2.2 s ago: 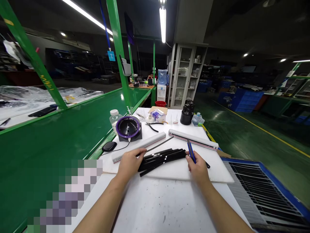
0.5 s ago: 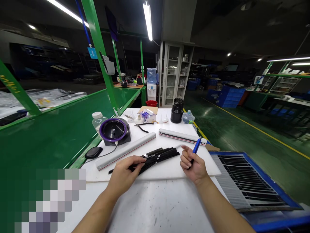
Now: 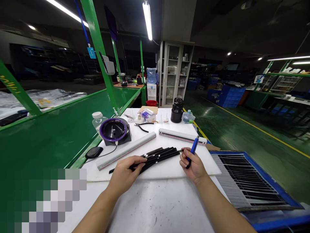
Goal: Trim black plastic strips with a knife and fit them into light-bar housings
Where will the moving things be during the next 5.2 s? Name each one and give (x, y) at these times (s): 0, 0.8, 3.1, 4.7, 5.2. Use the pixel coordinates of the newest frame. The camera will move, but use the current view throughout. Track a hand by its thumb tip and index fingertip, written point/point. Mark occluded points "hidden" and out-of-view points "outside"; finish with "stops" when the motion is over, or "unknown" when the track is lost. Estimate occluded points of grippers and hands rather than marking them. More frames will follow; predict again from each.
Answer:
blue utility knife: (193, 151) (189, 150) hidden outside hidden
thin black plastic strip: (157, 157) (154, 157) hidden outside outside
right hand: (185, 151)/(184, 150) (179, 151)/(180, 149) unknown

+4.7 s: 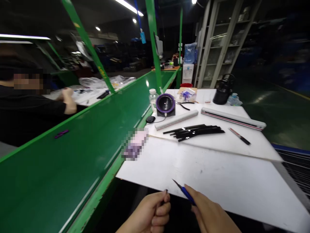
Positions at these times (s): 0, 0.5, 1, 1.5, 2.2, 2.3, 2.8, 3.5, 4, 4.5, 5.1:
blue utility knife: (188, 196) hidden hidden hidden hidden hidden hidden hidden hidden hidden (194, 211)
thin black plastic strip: (164, 199) (163, 214) (163, 215) (162, 215) (163, 214) (162, 215) (173, 193) (166, 204) (172, 193) (173, 192) (174, 191)
left hand: (168, 194)/(166, 204) (172, 191)/(169, 201) (173, 191)/(169, 202) (175, 190)/(169, 200) (175, 190)/(169, 201) (175, 190)/(169, 201) (176, 190)/(169, 201) (173, 191)/(174, 203) (175, 192)/(170, 203) stops
right hand: (197, 208)/(184, 189) (196, 221)/(178, 193) (197, 218)/(178, 193) (198, 225)/(179, 196) (197, 228)/(178, 196) (197, 229)/(178, 196) (198, 231)/(179, 196) (202, 222)/(183, 191) (197, 224)/(178, 193) (197, 225)/(178, 193) (201, 229)/(178, 195)

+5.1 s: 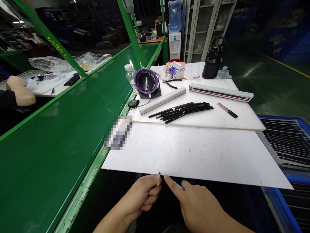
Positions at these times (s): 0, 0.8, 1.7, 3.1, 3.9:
blue utility knife: (181, 187) hidden (176, 182) hidden hidden
thin black plastic strip: (159, 175) (160, 175) (145, 188) (145, 210) (142, 209)
left hand: (162, 176)/(157, 185) (162, 177)/(156, 185) (147, 177)/(155, 186) (158, 176)/(157, 188) (157, 177)/(154, 187)
right hand: (187, 201)/(165, 176) (188, 204)/(166, 177) (188, 192)/(172, 172) (182, 198)/(165, 177) (182, 197)/(163, 176)

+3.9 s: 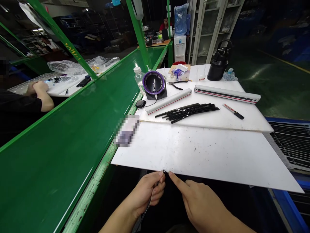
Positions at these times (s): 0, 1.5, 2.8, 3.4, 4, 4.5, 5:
blue utility knife: hidden (187, 184) (206, 152) (209, 145) (229, 149) (229, 149) (217, 148)
thin black plastic strip: (150, 202) (164, 173) (150, 160) (178, 153) (200, 164) (200, 162) (178, 170)
left hand: (164, 173)/(161, 183) (166, 173)/(163, 182) (154, 164)/(154, 162) (178, 155)/(180, 145) (197, 165)/(200, 132) (197, 165)/(199, 131) (182, 171)/(178, 185)
right hand: (188, 193)/(170, 172) (193, 196)/(171, 174) (214, 163)/(204, 142) (217, 149)/(207, 140) (217, 162)/(209, 151) (212, 164)/(205, 154) (217, 153)/(212, 142)

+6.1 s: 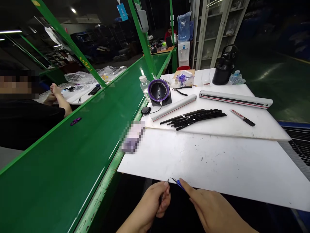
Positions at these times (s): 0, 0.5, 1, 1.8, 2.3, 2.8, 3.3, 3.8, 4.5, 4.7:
blue utility knife: (181, 185) (176, 186) (177, 188) (205, 139) (211, 153) stops
thin black plastic strip: (168, 182) (168, 181) (168, 181) (154, 160) (196, 114) (198, 112) (203, 109) (205, 110) (205, 109) (203, 108)
long white light-bar housing with red stripe: (174, 107) (174, 107) (174, 107) (174, 107) (174, 107) (174, 107) (171, 102) (195, 106) (200, 109) (200, 109)
left hand: (168, 183)/(167, 195) (168, 182)/(167, 194) (168, 183)/(166, 195) (160, 162)/(159, 150) (206, 115)/(201, 109) (190, 111)/(186, 104) (159, 105)/(155, 103) (159, 105)/(165, 108) (172, 108)/(170, 109) (171, 109)/(170, 108)
right hand: (195, 201)/(178, 180) (196, 209)/(177, 184) (195, 211)/(177, 185) (221, 157)/(206, 139) (210, 116)/(205, 114) (228, 107)/(225, 109) (239, 102)/(238, 105) (241, 105)/(241, 106) (241, 104)/(240, 106) (239, 104)/(237, 107)

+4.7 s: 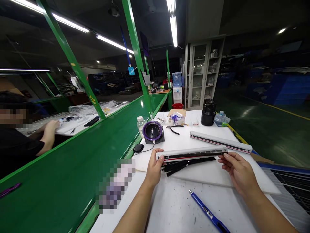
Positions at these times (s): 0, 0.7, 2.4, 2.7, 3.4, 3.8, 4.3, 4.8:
thin black plastic strip: (194, 155) (208, 162) hidden hidden (191, 187) (191, 180) (195, 159) (197, 156)
long white light-bar housing with red stripe: (192, 154) (207, 161) (182, 160) (186, 164) (168, 143) (170, 146) stops
left hand: (164, 155)/(163, 152) (175, 159)/(173, 155) (163, 169)/(161, 160) (166, 178)/(165, 169) (152, 150)/(149, 145) (157, 155)/(155, 150) (178, 164)/(178, 162) (177, 164)/(178, 159)
right hand: (224, 154)/(225, 155) (210, 160)/(204, 160) (213, 156)/(213, 159) unknown

